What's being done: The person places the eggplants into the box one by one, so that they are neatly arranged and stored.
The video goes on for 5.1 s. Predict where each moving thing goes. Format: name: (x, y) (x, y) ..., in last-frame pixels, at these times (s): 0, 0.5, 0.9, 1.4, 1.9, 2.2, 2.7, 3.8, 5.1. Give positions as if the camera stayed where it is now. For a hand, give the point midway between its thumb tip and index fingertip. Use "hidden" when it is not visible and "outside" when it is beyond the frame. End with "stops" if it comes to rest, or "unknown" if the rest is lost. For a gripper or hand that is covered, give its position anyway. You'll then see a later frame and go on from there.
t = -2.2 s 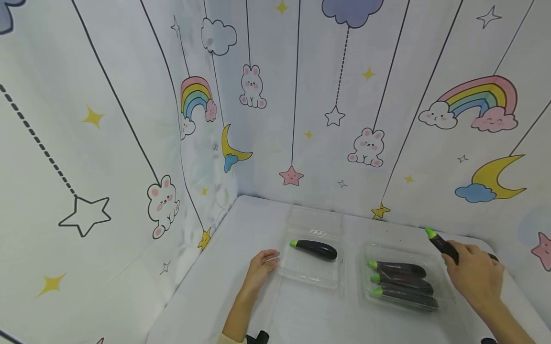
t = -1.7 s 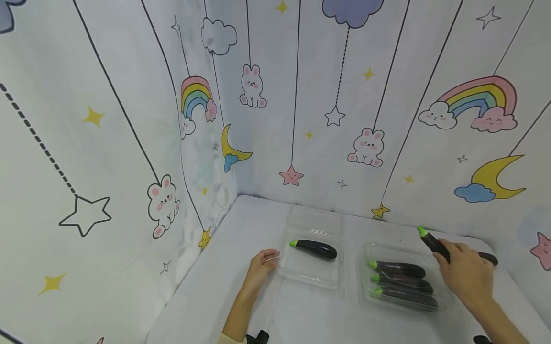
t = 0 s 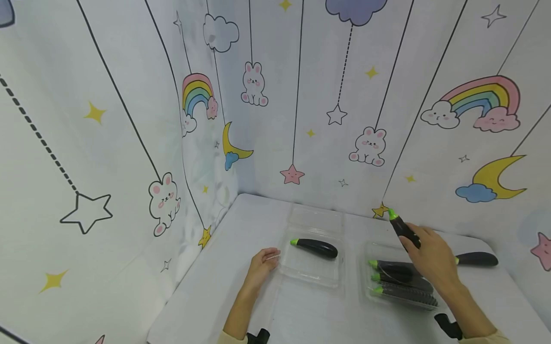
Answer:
dark purple eggplant with green stem: (406, 232) (395, 230) (384, 229) (369, 229) (358, 229) (350, 231) (335, 234) (314, 250) (313, 254)
right hand: (409, 233) (398, 230) (387, 227) (371, 227) (360, 228) (352, 229) (336, 232) (316, 252) (315, 251)

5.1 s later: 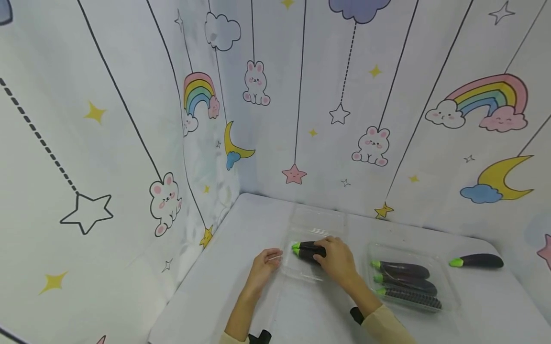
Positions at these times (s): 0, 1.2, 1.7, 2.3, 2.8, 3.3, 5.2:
right hand: (317, 251) (353, 240) (370, 240) (389, 239) (405, 240) (419, 241) unknown

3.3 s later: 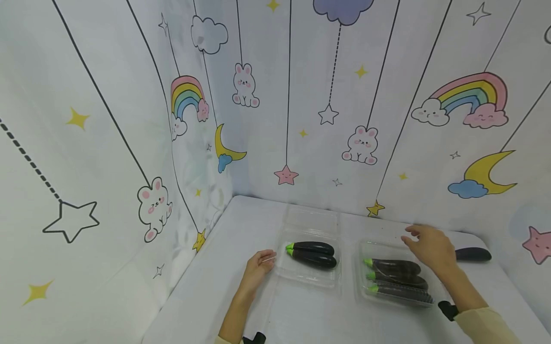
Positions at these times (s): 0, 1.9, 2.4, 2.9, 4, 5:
dark purple eggplant with green stem: (468, 254) hidden (460, 256) (463, 254) (468, 232) (456, 221)

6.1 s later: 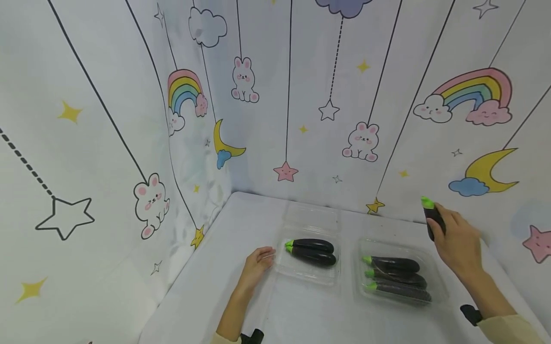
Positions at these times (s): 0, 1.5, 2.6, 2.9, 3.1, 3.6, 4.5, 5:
dark purple eggplant with green stem: (435, 221) (385, 231) (345, 241) (335, 244) (328, 245) (314, 255) (308, 265) (309, 267)
right hand: (439, 213) (386, 223) (346, 232) (332, 238) (326, 240) (313, 251) (309, 266) (308, 268)

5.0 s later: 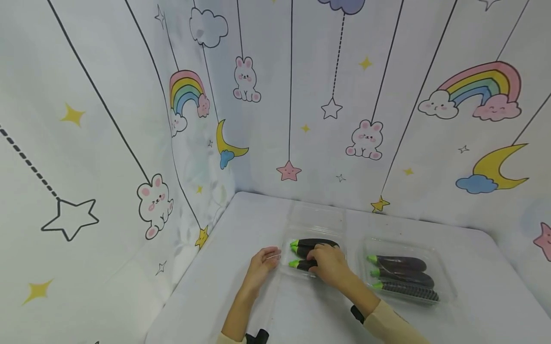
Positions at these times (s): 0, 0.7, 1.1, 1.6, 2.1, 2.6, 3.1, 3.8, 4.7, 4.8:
left hand: (278, 255) (277, 253) (273, 246) (277, 233) (281, 227) (285, 227) (287, 224) stops
right hand: (311, 268) (323, 245) (344, 234) (355, 234) (356, 233) (353, 236) (351, 235) stops

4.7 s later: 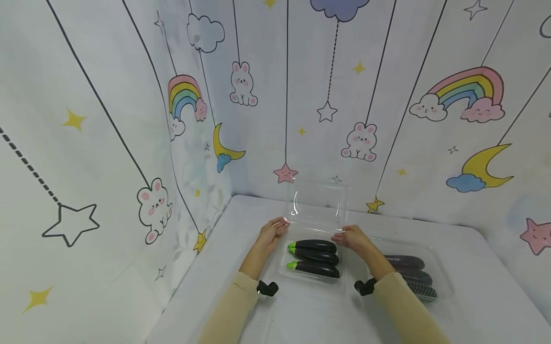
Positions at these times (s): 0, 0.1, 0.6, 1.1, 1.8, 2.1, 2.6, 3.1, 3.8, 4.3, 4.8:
left hand: (286, 224) (286, 224) (286, 224) (286, 225) (285, 226) (285, 227) (284, 226) (283, 226) (278, 239) (278, 255) (279, 264)
right hand: (346, 235) (345, 235) (346, 233) (345, 236) (350, 233) (350, 234) (353, 237) (353, 238) (355, 244) (356, 260) (354, 275)

